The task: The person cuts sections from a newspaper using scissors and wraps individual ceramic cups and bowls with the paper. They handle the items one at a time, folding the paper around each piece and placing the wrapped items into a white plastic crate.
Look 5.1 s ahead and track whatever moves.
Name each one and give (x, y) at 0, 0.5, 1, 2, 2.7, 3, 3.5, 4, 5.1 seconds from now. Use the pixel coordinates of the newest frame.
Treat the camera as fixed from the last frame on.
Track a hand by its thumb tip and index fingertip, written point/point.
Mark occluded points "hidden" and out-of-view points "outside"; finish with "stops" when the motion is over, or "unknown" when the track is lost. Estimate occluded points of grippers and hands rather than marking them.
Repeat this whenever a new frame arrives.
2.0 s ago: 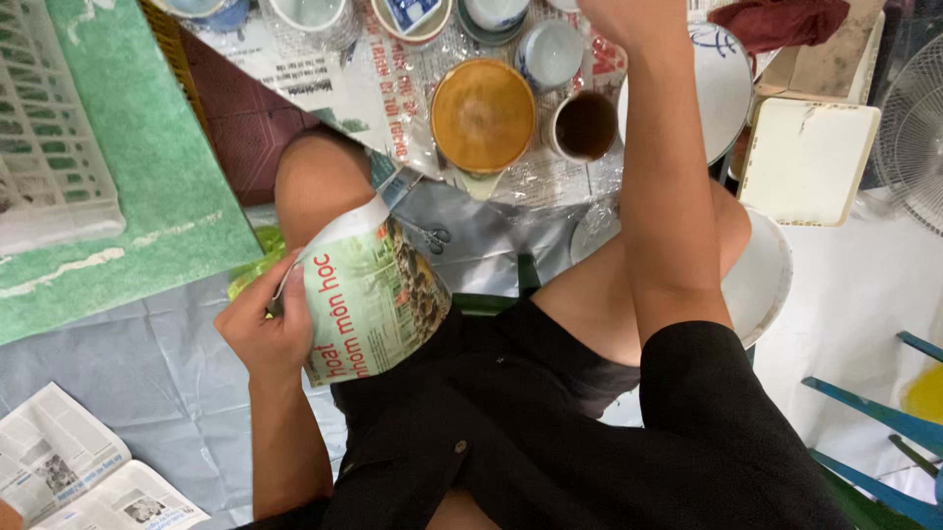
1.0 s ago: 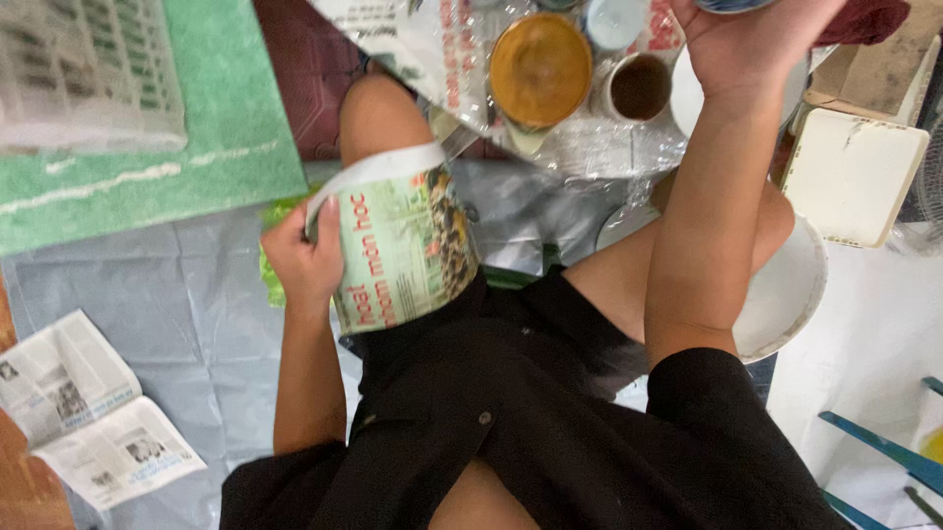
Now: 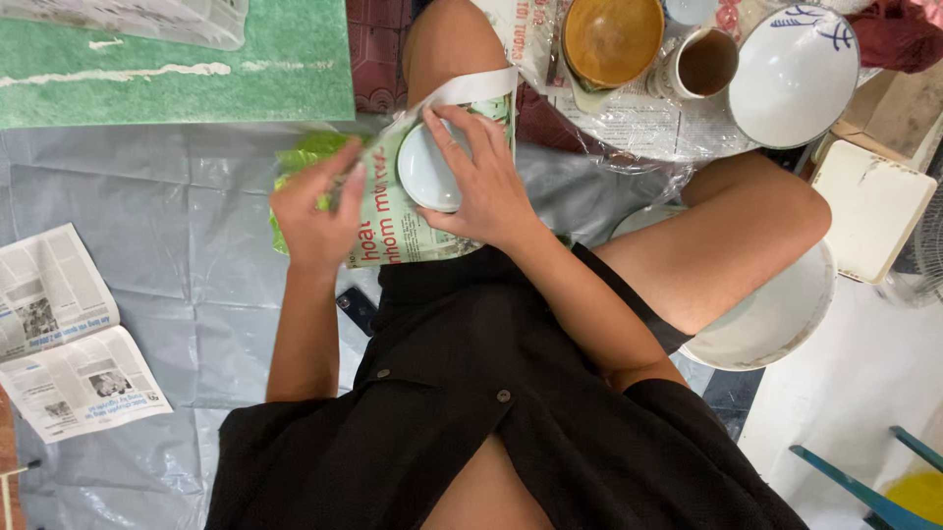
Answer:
green printed newspaper piece: (435, 184) (459, 155) (441, 174) (405, 202) (432, 214) (428, 222) (420, 221) (423, 199) (437, 179)
left hand: (357, 178)/(357, 144) (422, 211)/(424, 173) (407, 161)/(396, 148) (407, 167)/(406, 120) (416, 170)/(435, 162) (422, 176)/(440, 164) (440, 198)/(433, 167) (436, 176)/(421, 145) (421, 173)/(431, 139)
right hand: (425, 211)/(428, 112) (424, 212)/(421, 162) (478, 139)/(511, 88) (419, 217)/(411, 178) (492, 220)/(500, 194) (450, 226)/(450, 213) (463, 277)/(442, 242) (417, 254)/(403, 247) (477, 210)/(457, 203)

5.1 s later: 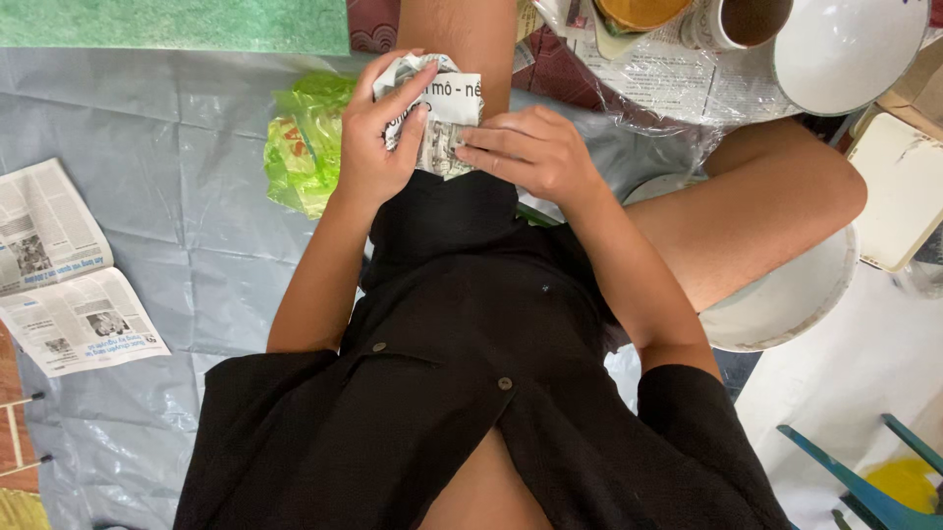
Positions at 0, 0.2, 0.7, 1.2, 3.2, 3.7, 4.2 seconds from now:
green printed newspaper piece: (438, 118) (439, 117) (420, 109) (420, 95) hidden hidden hidden
left hand: (420, 108)/(434, 66) (425, 112)/(441, 72) (406, 96)/(379, 27) (378, 60)/(381, 18) unknown
right hand: (481, 160)/(459, 149) (472, 174)/(459, 155) (446, 151)/(423, 95) (436, 120)/(419, 74) (584, 47)/outside (528, 105)/(524, 75) (482, 107)/(482, 91)

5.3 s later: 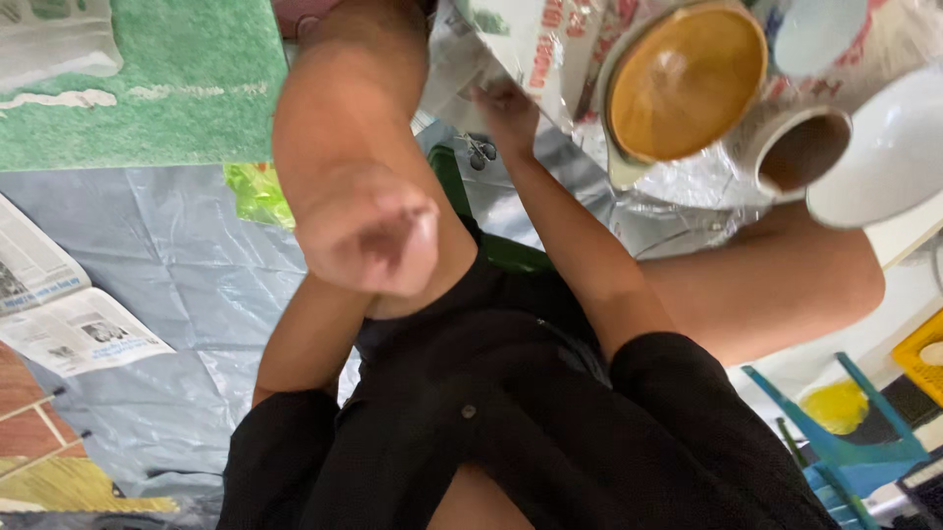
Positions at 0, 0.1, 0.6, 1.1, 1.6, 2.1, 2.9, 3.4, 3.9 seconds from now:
newspaper sheet with blue headline: (464, 81) (469, 107) (549, 268) (495, 337) (396, 269) (333, 262) (318, 264) (266, 296) (293, 296)
metal scissors: (476, 147) (476, 147) (476, 147) (476, 147) (476, 147) (476, 147) (476, 147) (476, 147) (441, 173)
left hand: (421, 209)/(393, 183) (414, 200)/(367, 165) (462, 210)/(455, 167) (455, 374)/(468, 289) (217, 305)/(204, 271) (171, 300)/(162, 283) (335, 319)/(275, 286) (278, 349)/(212, 301) (312, 331)/(232, 294)
right hand: (471, 85)/(484, 91) (499, 122)/(527, 112) (580, 376)/(581, 322) (759, 487)/(812, 471) (598, 346)/(598, 332) (499, 289)/(505, 251) (464, 276)/(461, 250) (416, 352)/(403, 301) (440, 185)/(449, 180)

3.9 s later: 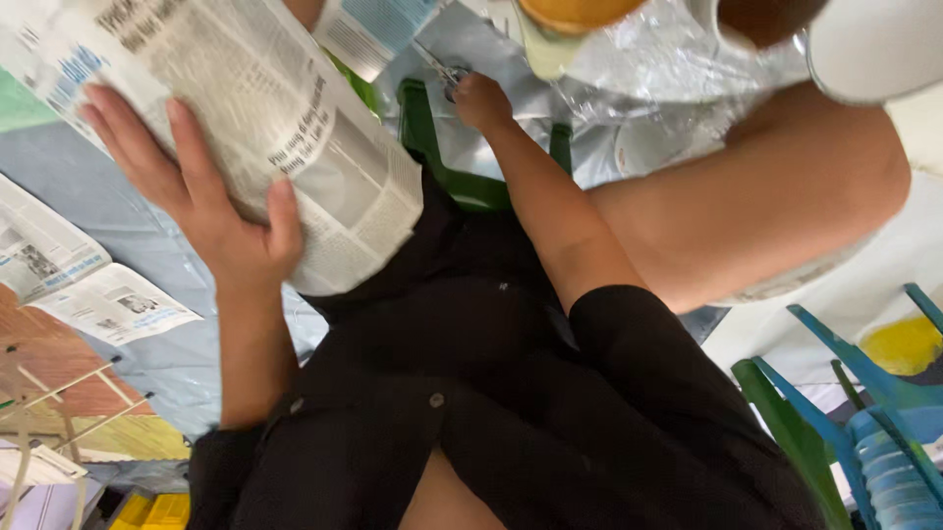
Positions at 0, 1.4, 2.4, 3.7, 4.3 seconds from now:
newspaper sheet with blue headline: (250, 132) (278, 144) (255, 106) (314, 66) (375, 58)
metal scissors: (446, 74) (505, 50) (458, 75) (482, 51) (609, 9)
left hand: (279, 184)/(173, 110) (318, 105)/(269, 52) (274, 92)/(231, 19) (367, 99)/(370, 37) (239, 31)/outside
right hand: (445, 87)/(456, 84) (500, 45)/(506, 58) (415, 124)/(419, 96) (399, 66)/(426, 48) outside

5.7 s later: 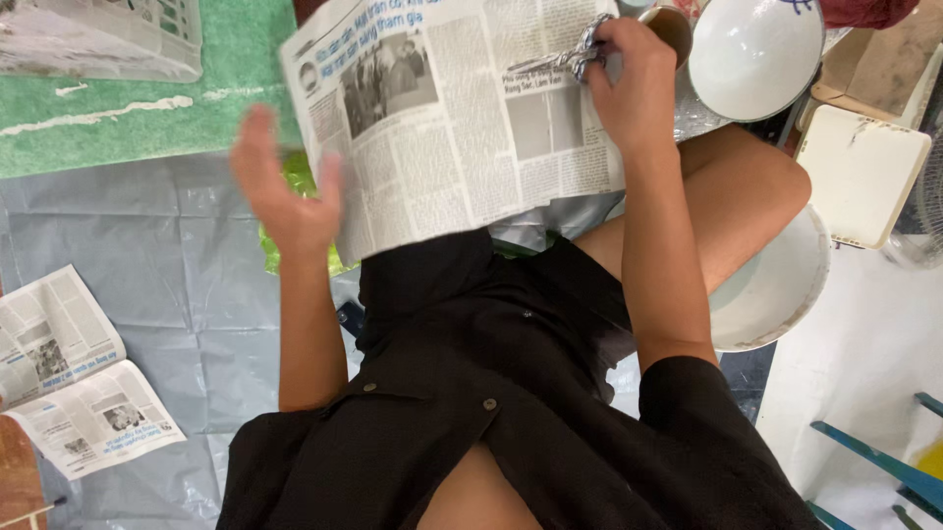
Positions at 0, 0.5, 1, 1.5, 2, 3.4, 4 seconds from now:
newspaper sheet with blue headline: (457, 110) (464, 85) (461, 98) (442, 99) (447, 114) (432, 120) (439, 121)
metal scissors: (572, 57) (571, 40) (515, 231) (494, 236) (488, 224) (504, 215) (490, 186)
left hand: (333, 156)/(269, 107) (439, 188)/(458, 165) (445, 185)/(461, 159) (451, 182)/(448, 183) (455, 187)/(452, 188) (455, 175)/(453, 165) (464, 190)/(466, 181)
right hand: (594, 60)/(599, 34) (599, 56)/(604, 31) (547, 248)/(503, 273) (497, 256)/(490, 276) (492, 244)/(485, 267) (517, 232)/(507, 268) (490, 204)/(487, 232)

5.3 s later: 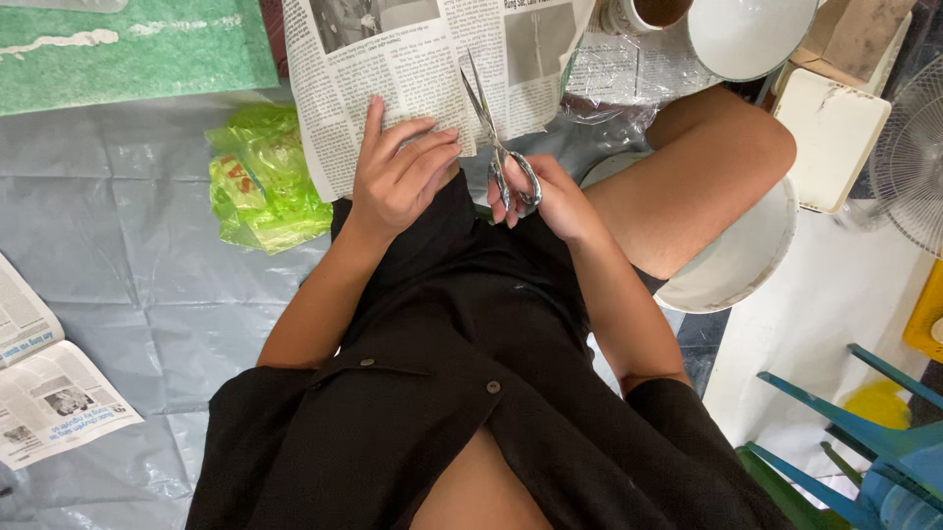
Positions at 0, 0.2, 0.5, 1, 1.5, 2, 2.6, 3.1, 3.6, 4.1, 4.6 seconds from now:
metal scissors: (497, 144) (491, 135) (482, 124) (474, 111) (476, 106) (490, 117) (480, 76) (472, 71) (481, 67) (487, 31) (482, 27)
left hand: (455, 157)/(453, 146) (454, 161)/(453, 148) (459, 163)/(454, 151) (459, 165)/(454, 151) (457, 167)/(456, 154) (453, 159)/(452, 150) (457, 175)/(457, 167) (461, 173)/(456, 166) (458, 173)/(453, 166) (461, 181)/(460, 177) (457, 180)/(460, 175)
right hand: (511, 159)/(495, 199) (505, 146)/(491, 191) (487, 144)/(478, 177) (472, 130)/(469, 156) (473, 129)/(468, 152) (505, 131)/(486, 171) (475, 79)/(471, 122) (465, 87)/(464, 121) (486, 76)/(465, 111) (485, 37)/(478, 88) (476, 33)/(479, 81)

